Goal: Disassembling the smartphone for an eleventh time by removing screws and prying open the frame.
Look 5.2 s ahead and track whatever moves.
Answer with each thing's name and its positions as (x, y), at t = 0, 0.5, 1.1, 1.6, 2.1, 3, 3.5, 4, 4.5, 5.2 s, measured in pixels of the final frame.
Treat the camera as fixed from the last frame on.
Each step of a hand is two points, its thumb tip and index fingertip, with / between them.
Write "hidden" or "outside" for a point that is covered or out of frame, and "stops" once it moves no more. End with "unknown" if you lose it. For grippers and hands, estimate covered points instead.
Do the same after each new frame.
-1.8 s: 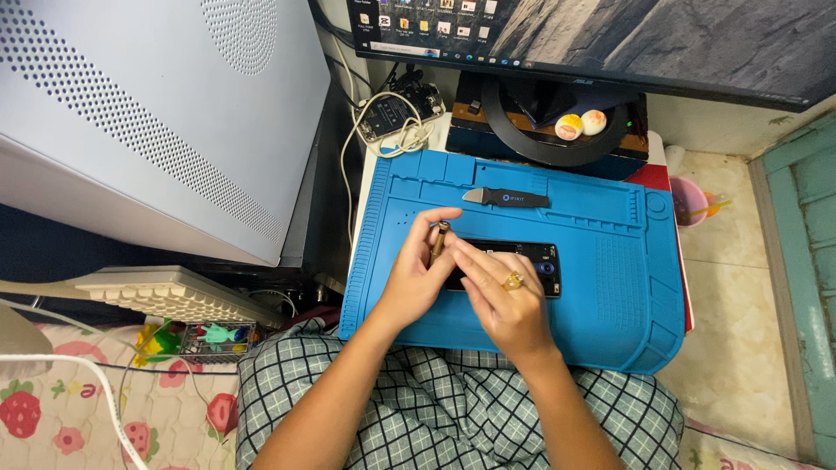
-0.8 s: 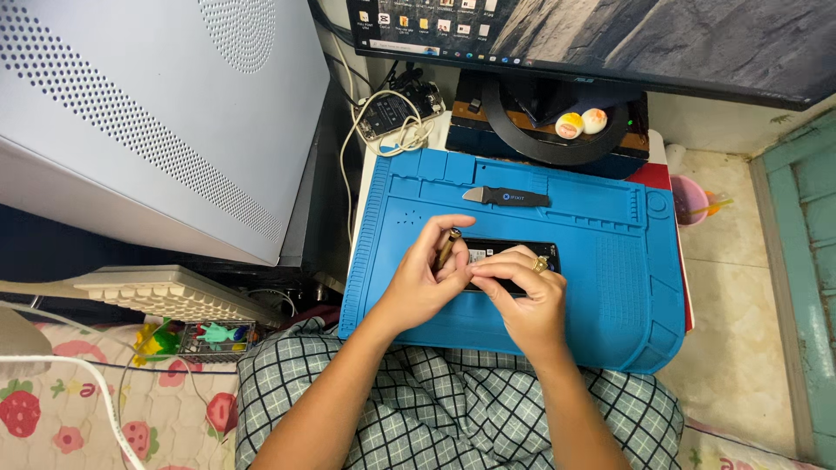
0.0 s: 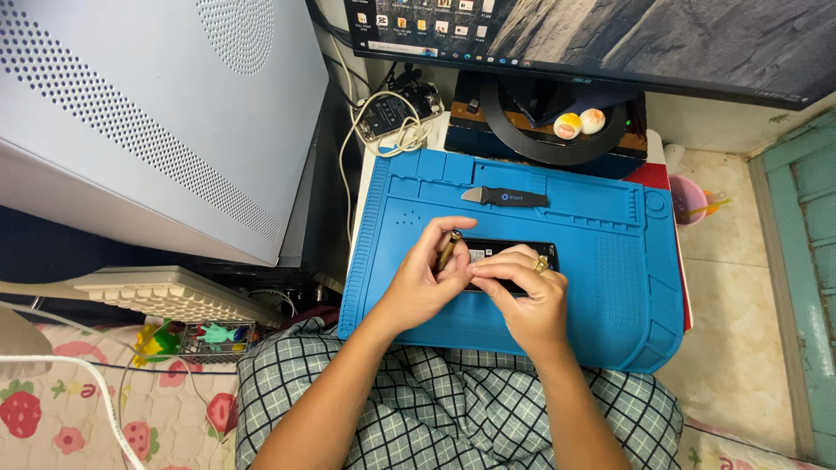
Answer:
brass-colored precision screwdriver: (447, 251) (437, 245) (380, 207) (393, 208) (439, 233) (446, 237) (449, 239) (447, 239) (443, 236) (437, 230)
left hand: (473, 270)/(474, 227) (461, 251)/(460, 213) (364, 191)/(384, 198) (379, 193)/(393, 196) (422, 212)/(435, 212) (431, 218)/(441, 219) (454, 233)/(454, 225) (458, 241)/(454, 222) (457, 238)/(451, 218) (448, 231)/(442, 209)
right hand: (468, 273)/(470, 275) (487, 257)/(479, 262) (479, 253)/(480, 245) (483, 250)/(481, 243) (470, 260)/(478, 248) (476, 256)/(482, 263) (477, 255)/(483, 261) (469, 262)/(480, 242) (467, 264)/(482, 234) (466, 265)/(484, 233)

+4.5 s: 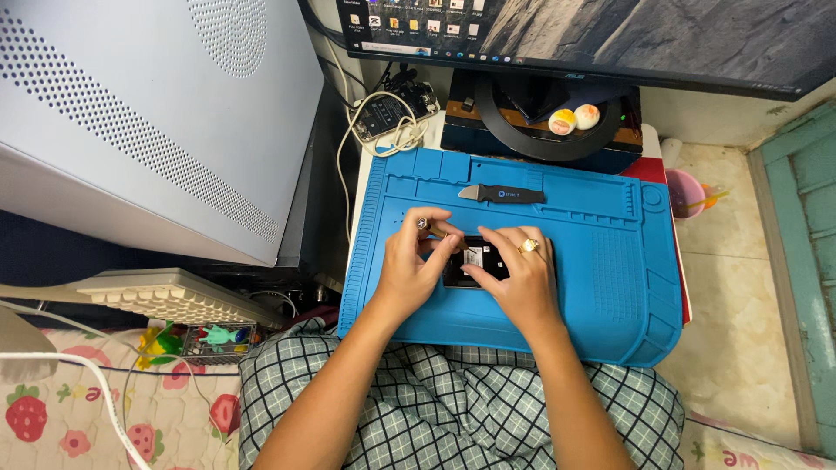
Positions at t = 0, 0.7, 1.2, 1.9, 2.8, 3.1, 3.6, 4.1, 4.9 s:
brass-colored precision screwdriver: (440, 234) (434, 228) (430, 241) (444, 287) (432, 288) (431, 290) (420, 276) (409, 218) (426, 221)
left hand: (454, 236)/(447, 216) (444, 229)/(438, 207) (453, 237)/(457, 238) (483, 268)/(456, 266) (488, 286)/(453, 273) (489, 291)/(456, 276) (478, 277)/(444, 264) (426, 228)/(416, 211) (440, 235)/(422, 191)
right hand: (465, 262)/(478, 232) (464, 262)/(481, 231) (462, 270)/(470, 254) (465, 271)/(464, 262) (459, 298)/(454, 282) (467, 301)/(454, 286) (458, 301)/(463, 267) (456, 289)/(463, 247) (453, 291)/(456, 249)

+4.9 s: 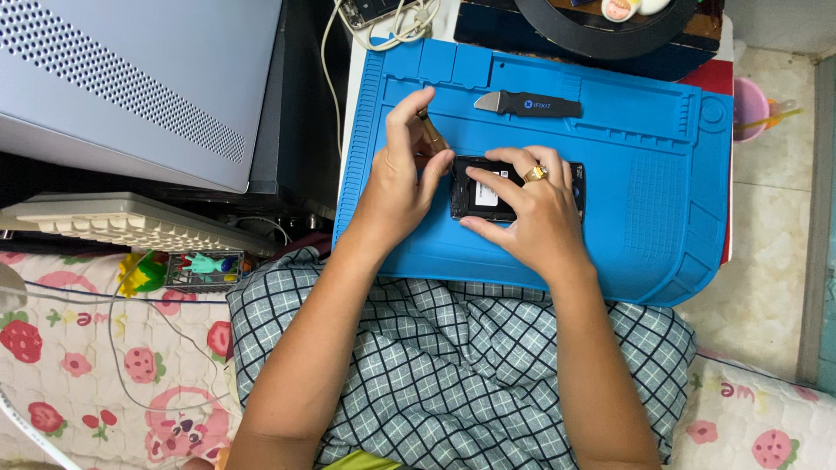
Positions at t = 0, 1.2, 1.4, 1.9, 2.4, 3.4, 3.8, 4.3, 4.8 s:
left hand: (449, 153)/(429, 92) (471, 162)/(485, 134) (463, 154)/(485, 130) (473, 157)/(489, 131) (473, 158)/(492, 138) (475, 158)/(494, 138) (476, 159)/(493, 139) (471, 156)/(491, 140) (467, 155)/(491, 139)

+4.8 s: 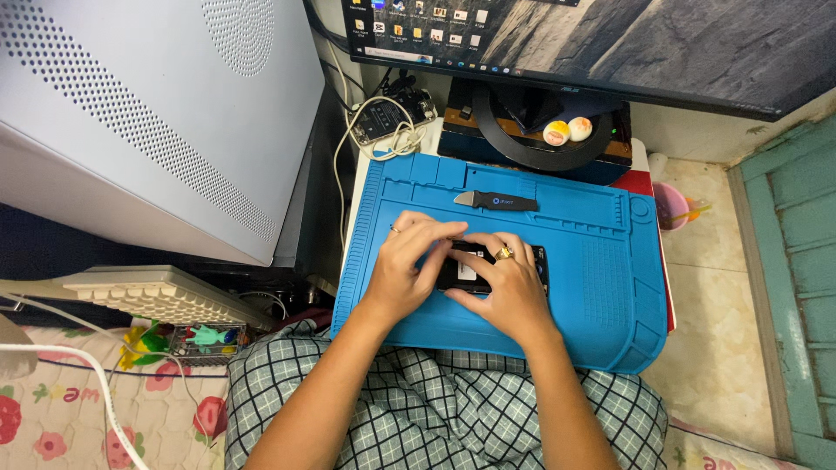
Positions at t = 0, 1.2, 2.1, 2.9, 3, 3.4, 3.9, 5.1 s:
brass-colored precision screwdriver: hidden (368, 201) (399, 212) (438, 236) (439, 236) (443, 239) (421, 228) hidden
left hand: (449, 240)/(467, 229) (370, 199)/(352, 170) (398, 207)/(374, 176) (441, 232)/(426, 200) (441, 233)/(427, 201) (446, 236)/(435, 205) (430, 225)/(411, 194) (458, 238)/(461, 213)
right hand: (449, 292)/(454, 258) (452, 293)/(452, 256) (459, 272)/(463, 245) (468, 263)/(476, 267) (468, 263)/(476, 268) (469, 262)/(476, 268) (453, 278)/(466, 248) (447, 289)/(458, 260)

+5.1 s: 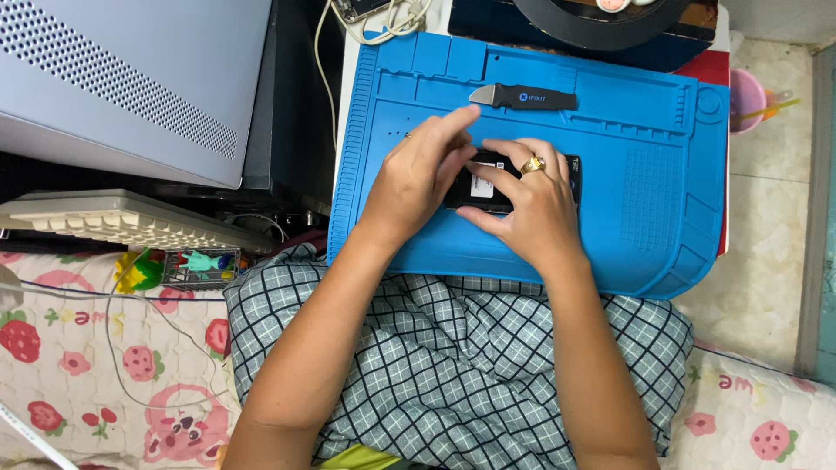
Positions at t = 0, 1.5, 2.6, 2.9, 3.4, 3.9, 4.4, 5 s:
left hand: (472, 146)/(477, 111) (480, 142)/(500, 127) stops

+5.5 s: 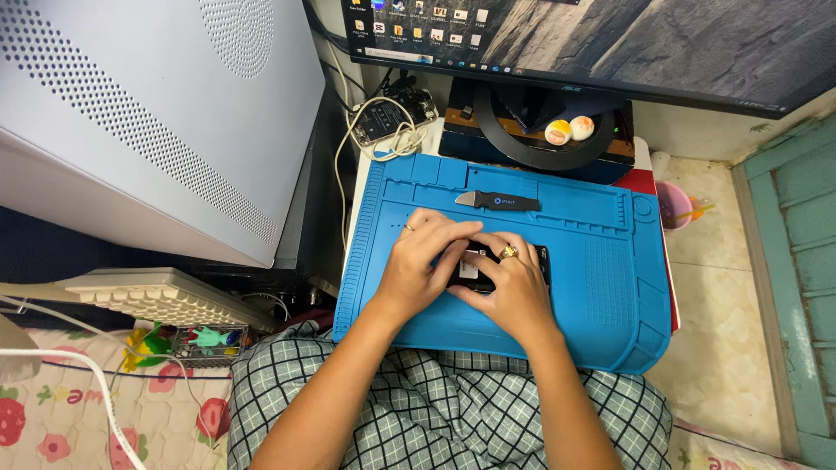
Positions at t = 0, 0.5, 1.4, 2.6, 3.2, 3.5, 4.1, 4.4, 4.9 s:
left hand: (465, 240)/(481, 229) (464, 240)/(482, 219) (408, 223)/(419, 235) (410, 228)/(419, 244) (408, 227)/(417, 242) stops

